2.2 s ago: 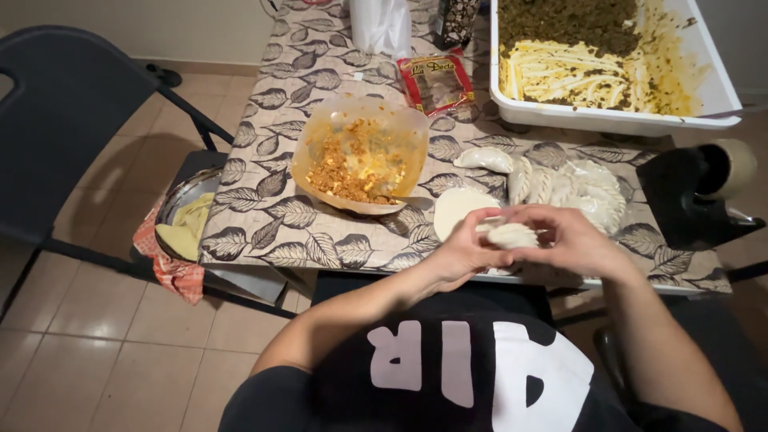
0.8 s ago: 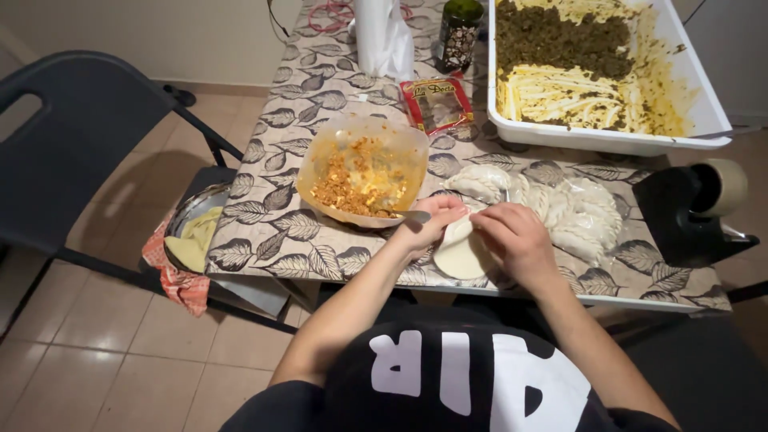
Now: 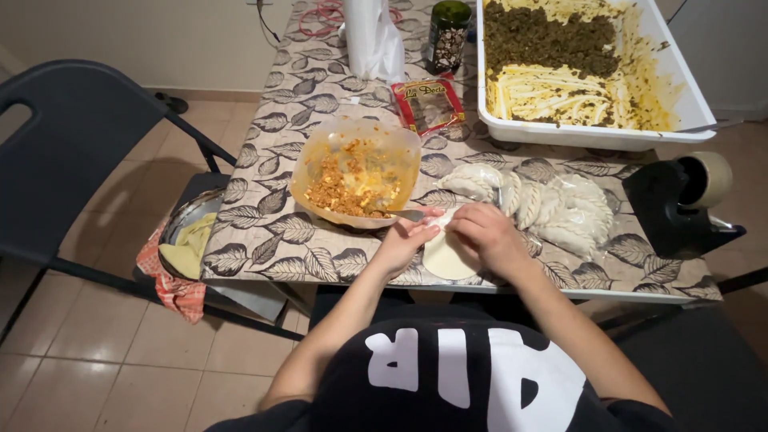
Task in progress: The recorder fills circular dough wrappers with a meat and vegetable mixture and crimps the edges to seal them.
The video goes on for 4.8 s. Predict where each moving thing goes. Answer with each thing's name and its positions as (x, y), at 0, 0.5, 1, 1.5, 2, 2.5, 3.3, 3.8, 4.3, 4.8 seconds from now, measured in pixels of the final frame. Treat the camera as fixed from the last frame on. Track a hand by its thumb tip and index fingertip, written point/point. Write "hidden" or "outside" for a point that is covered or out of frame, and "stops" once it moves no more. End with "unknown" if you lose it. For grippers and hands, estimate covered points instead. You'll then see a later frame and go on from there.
round white dough wrapper: (448, 244) (446, 246) (443, 244) (446, 248) (548, 270) (287, 316) (264, 287) (248, 253) (232, 246) (310, 169)
metal spoon: (395, 214) (395, 214) (395, 214) (395, 214) (395, 214) (395, 214) (392, 188) (379, 207) (389, 167) (364, 167)
left hand: (442, 228)/(439, 209) (438, 227)/(434, 207) (429, 221)/(428, 203) (424, 229)/(435, 219) (461, 282)/(458, 237) (345, 253)/(376, 237) (275, 269)/(312, 247) (260, 238)/(296, 218) (221, 240)/(269, 206) (296, 162)/(332, 142)
right hand: (453, 232)/(451, 230) (445, 235)/(443, 231) (457, 252)/(456, 248) (481, 260)/(465, 255) (562, 226)/(562, 251) (408, 227)/(413, 187) (420, 182)/(423, 184) (411, 205)/(389, 210) (428, 166)/(403, 164) (412, 191)/(376, 175)

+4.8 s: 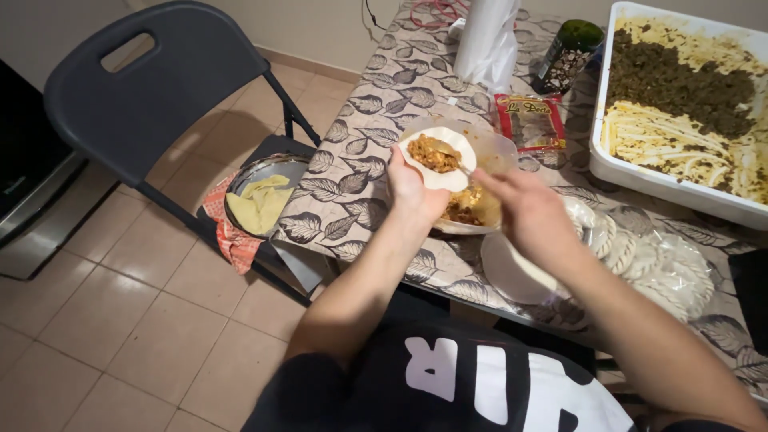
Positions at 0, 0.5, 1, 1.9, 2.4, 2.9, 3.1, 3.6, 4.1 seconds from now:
round white dough wrapper: (437, 158) (433, 167) (426, 164) (424, 164) (428, 165) (447, 172) (443, 170) (437, 157) (430, 150)
metal spoon: (460, 167) (454, 175) (469, 178) (487, 194) (480, 210) (489, 216) (492, 219) (503, 227) (503, 227)
left hand: (390, 146)/(426, 134) (388, 151)/(423, 142) (384, 153)/(418, 141) (388, 155)/(413, 144) (387, 157)/(412, 145) (390, 156)/(440, 148) (372, 149)/(441, 143) (446, 155)/(441, 141) (455, 149)/(440, 132)
right hand: (504, 202)/(471, 178) (501, 212)/(473, 190) (518, 215)/(494, 194) (533, 225)/(516, 211) (495, 219)/(501, 219) (455, 225)/(457, 217) (449, 212)/(461, 210) (448, 157)/(454, 144) (452, 149)/(458, 134)

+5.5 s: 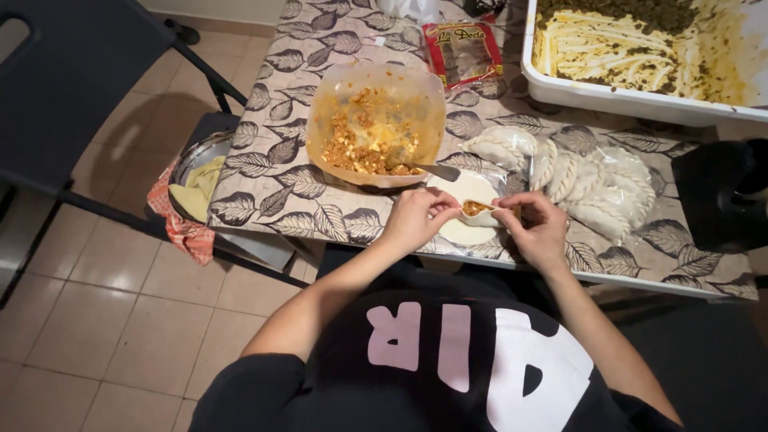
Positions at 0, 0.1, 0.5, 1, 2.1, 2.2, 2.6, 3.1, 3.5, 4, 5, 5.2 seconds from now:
round white dough wrapper: (478, 212) (477, 212) (481, 210) (483, 209) (486, 209) (485, 207) (489, 205) (500, 205) (492, 206) (492, 212) (481, 202) (481, 198)
left hand: (459, 212)/(458, 208) (457, 211)/(458, 206) (467, 215)/(465, 202) (475, 214)/(477, 194) (492, 204)/(495, 195) (477, 228)/(479, 183) (480, 242)/(484, 184) (502, 226)/(510, 190) (491, 228)/(506, 194) (494, 237)/(506, 205) (493, 225)/(502, 198) (495, 217)/(503, 190)
right hand: (492, 211)/(502, 202) (492, 210)/(502, 201) (493, 210)/(504, 201) (494, 207)/(505, 198) (494, 202)/(503, 182) (502, 216)/(513, 186) (539, 211)/(538, 197) (541, 213)/(538, 200) (531, 227)/(536, 204) (492, 236)/(494, 199) (499, 214)/(494, 205) (500, 208)/(499, 200)

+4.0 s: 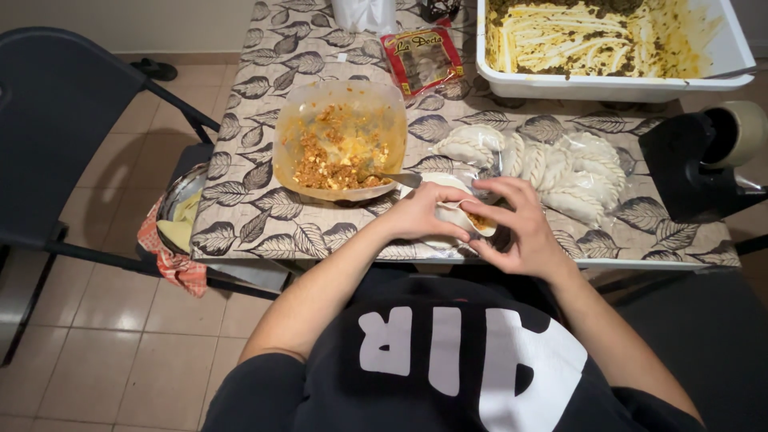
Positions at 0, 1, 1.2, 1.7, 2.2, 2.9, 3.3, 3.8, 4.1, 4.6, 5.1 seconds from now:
round white dough wrapper: (466, 218) (455, 209) (455, 205) (460, 208) (462, 206) (461, 206) stops
left hand: (472, 243)/(480, 209) (470, 230)/(476, 203) (471, 222)/(476, 194) (472, 213)/(473, 197) (471, 203)/(471, 197) (464, 196)/(467, 187) (474, 212)/(473, 186) (475, 201)/(472, 191) (472, 231)/(471, 184) (469, 231)/(471, 195) (464, 237)/(466, 191)
right hand: (468, 242)/(465, 206) (473, 219)/(466, 211) (473, 214)/(471, 205) (476, 206)/(478, 203) (472, 201)/(490, 191) (483, 203)/(497, 178) (482, 202)/(494, 181) (475, 205)/(486, 177) (474, 205)/(481, 180) (479, 203)/(492, 188) (470, 199)/(477, 183)

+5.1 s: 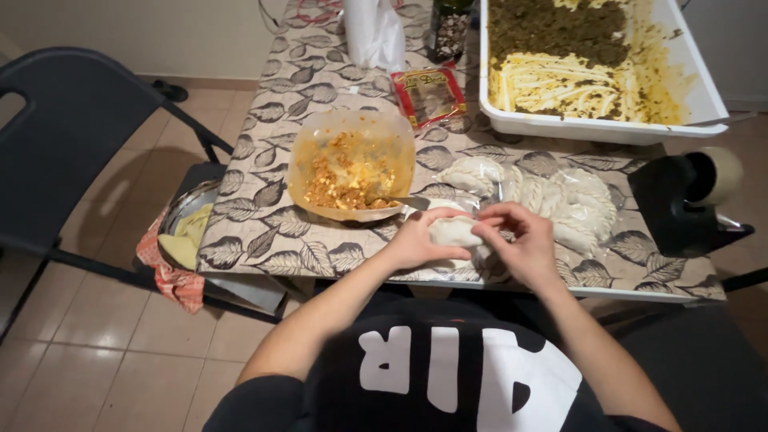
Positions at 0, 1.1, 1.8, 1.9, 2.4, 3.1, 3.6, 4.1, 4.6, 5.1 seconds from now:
round white dough wrapper: (457, 233) (412, 239) (418, 226) (419, 222) (426, 232) (425, 230) (431, 226) (431, 217) (433, 220) (439, 227)
left hand: (464, 261)/(466, 218) (406, 251)/(400, 218) (411, 245)/(399, 200) (416, 243)/(407, 203) (428, 241)/(409, 206) (435, 262)/(410, 209) (435, 283)/(410, 195) (427, 235)/(416, 196) (429, 242)/(416, 198) (431, 251)/(423, 204)
right hand: (471, 225)/(478, 210) (453, 262)/(453, 258) (453, 248)/(477, 238) (451, 249)/(474, 238) (445, 268)/(448, 262) (459, 274)/(457, 252) (457, 247)/(473, 234) (455, 251)/(453, 233) (459, 243)/(471, 233) (459, 251)/(465, 247)

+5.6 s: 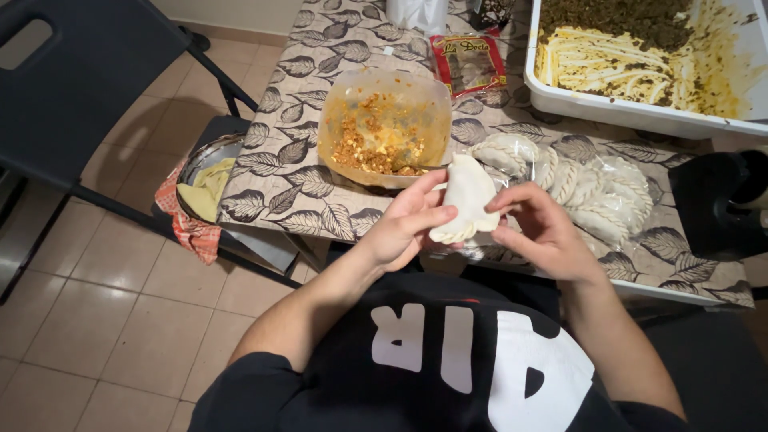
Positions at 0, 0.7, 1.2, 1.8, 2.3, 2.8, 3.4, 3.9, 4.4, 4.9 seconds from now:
round white dough wrapper: (468, 200) (466, 208) (469, 215) (461, 225) (448, 238) (442, 235) (457, 224) (450, 228) (450, 231) (445, 237)
left hand: (453, 211)/(461, 175) (457, 214)/(469, 185) (469, 229)/(468, 174) (426, 216)/(476, 198) (463, 207)/(467, 217) (449, 188)/(470, 228) (467, 249)/(471, 225) (465, 262)/(459, 221) (468, 257)/(462, 230) (459, 246)/(450, 246)
right hand: (495, 232)/(497, 202) (491, 239)/(497, 219) (493, 224)/(506, 213) (481, 233)/(484, 226) (464, 252)/(469, 237) (452, 250)/(449, 239) (478, 227)/(478, 226) (469, 232)/(480, 226) (473, 236)/(482, 231) (469, 242)/(466, 230)

